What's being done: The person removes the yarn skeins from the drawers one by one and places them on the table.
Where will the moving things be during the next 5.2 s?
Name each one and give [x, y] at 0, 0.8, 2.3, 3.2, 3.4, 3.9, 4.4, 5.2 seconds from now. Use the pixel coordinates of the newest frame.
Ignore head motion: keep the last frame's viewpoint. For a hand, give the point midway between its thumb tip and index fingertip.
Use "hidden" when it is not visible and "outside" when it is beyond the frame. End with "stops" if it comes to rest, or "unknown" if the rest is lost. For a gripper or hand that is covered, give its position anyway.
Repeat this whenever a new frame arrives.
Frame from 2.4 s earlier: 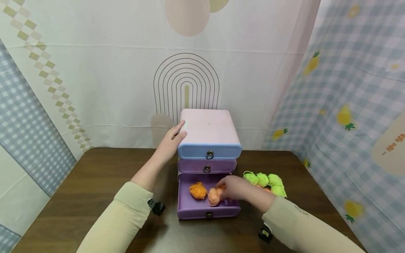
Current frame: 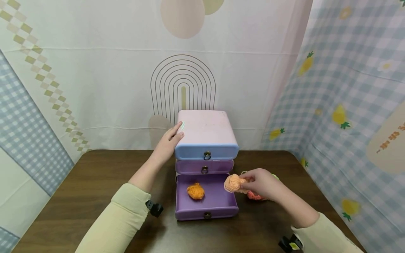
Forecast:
peach yarn skein: [237, 183] [260, 205] stops
right hand: [239, 183] [266, 206] [253, 191] [208, 186] [204, 187] [197, 191] [197, 195] [197, 197]

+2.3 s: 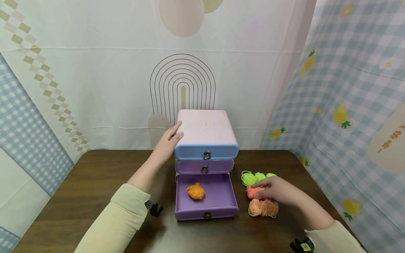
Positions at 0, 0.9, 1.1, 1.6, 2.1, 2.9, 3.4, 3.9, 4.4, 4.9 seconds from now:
small orange yarn skein: [196, 191] [196, 191] [196, 191] [196, 192] [196, 193] [196, 195] [195, 193] [205, 186] [228, 185] [263, 189]
right hand: [254, 191] [208, 186] [204, 186] [197, 191] [197, 195] [197, 197] [197, 196] [205, 189] [227, 186] [262, 191]

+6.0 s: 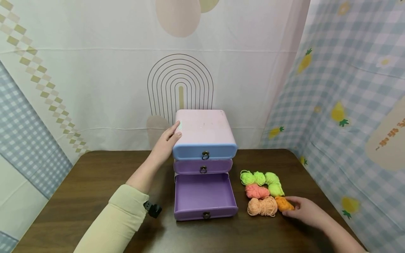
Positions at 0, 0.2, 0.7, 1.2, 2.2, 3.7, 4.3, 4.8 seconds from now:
right hand: [284, 206] [283, 205] [285, 203] [284, 200] [249, 212] [215, 224] [209, 224] [205, 221]

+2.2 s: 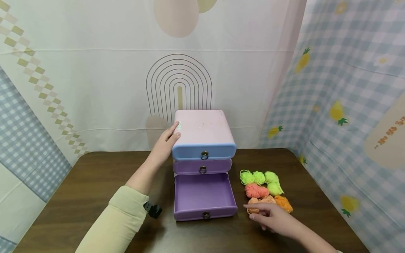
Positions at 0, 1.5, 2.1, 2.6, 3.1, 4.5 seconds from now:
purple drawer with ring pull: [205, 199] [205, 199] [205, 199] [202, 197] [202, 197] [201, 180]
right hand: [248, 211] [214, 224] [208, 224] [204, 221] [204, 220] [205, 186]

